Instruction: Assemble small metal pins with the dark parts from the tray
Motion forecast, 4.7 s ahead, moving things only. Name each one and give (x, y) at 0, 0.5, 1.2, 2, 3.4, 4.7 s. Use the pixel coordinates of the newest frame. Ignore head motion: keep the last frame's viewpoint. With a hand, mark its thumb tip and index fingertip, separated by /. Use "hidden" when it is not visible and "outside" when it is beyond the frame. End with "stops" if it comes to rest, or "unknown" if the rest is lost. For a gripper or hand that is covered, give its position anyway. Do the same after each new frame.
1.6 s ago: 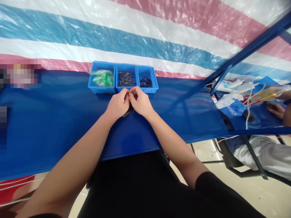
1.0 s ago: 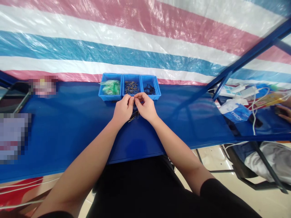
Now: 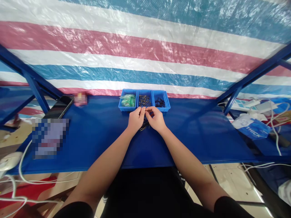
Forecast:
right hand: (146, 111)/(145, 110) (149, 108)/(149, 116) (148, 110)/(147, 108) (146, 110)/(145, 110) (147, 128)/(146, 120) (151, 119)/(145, 114)

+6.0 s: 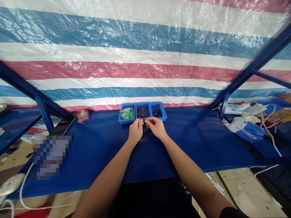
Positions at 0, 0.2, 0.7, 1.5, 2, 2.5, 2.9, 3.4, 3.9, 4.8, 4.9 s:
right hand: (145, 121)/(145, 120) (145, 122)/(144, 120) (147, 120)/(145, 120) (147, 120)/(147, 126) (145, 122)/(143, 121) (147, 120)/(147, 127) (146, 122)/(144, 119) (147, 120)/(145, 124) (145, 123)/(143, 122) (148, 120)/(147, 120) (147, 120)/(147, 121)

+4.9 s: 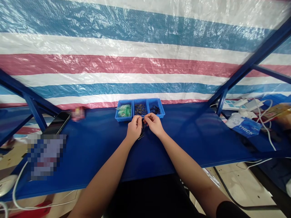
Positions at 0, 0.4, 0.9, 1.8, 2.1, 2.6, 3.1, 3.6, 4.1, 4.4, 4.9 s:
right hand: (145, 117)/(145, 118) (144, 116)/(144, 121) (145, 114)/(145, 122) (146, 115)/(146, 120) (149, 118)/(147, 118) (151, 120)/(148, 120) (150, 118)/(147, 119) (146, 121)/(146, 124) (148, 124)/(147, 124) stops

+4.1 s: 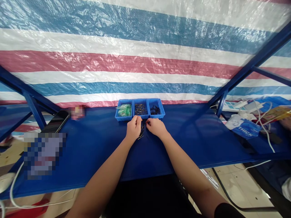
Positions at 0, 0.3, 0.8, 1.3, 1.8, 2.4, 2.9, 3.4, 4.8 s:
right hand: (148, 124)/(147, 124) (147, 123)/(147, 123) (147, 123)/(147, 124) (146, 120)/(145, 118) (145, 120)/(143, 116) (146, 118)/(142, 116) (145, 116)/(147, 118) (145, 117)/(146, 118) (145, 118)/(144, 116)

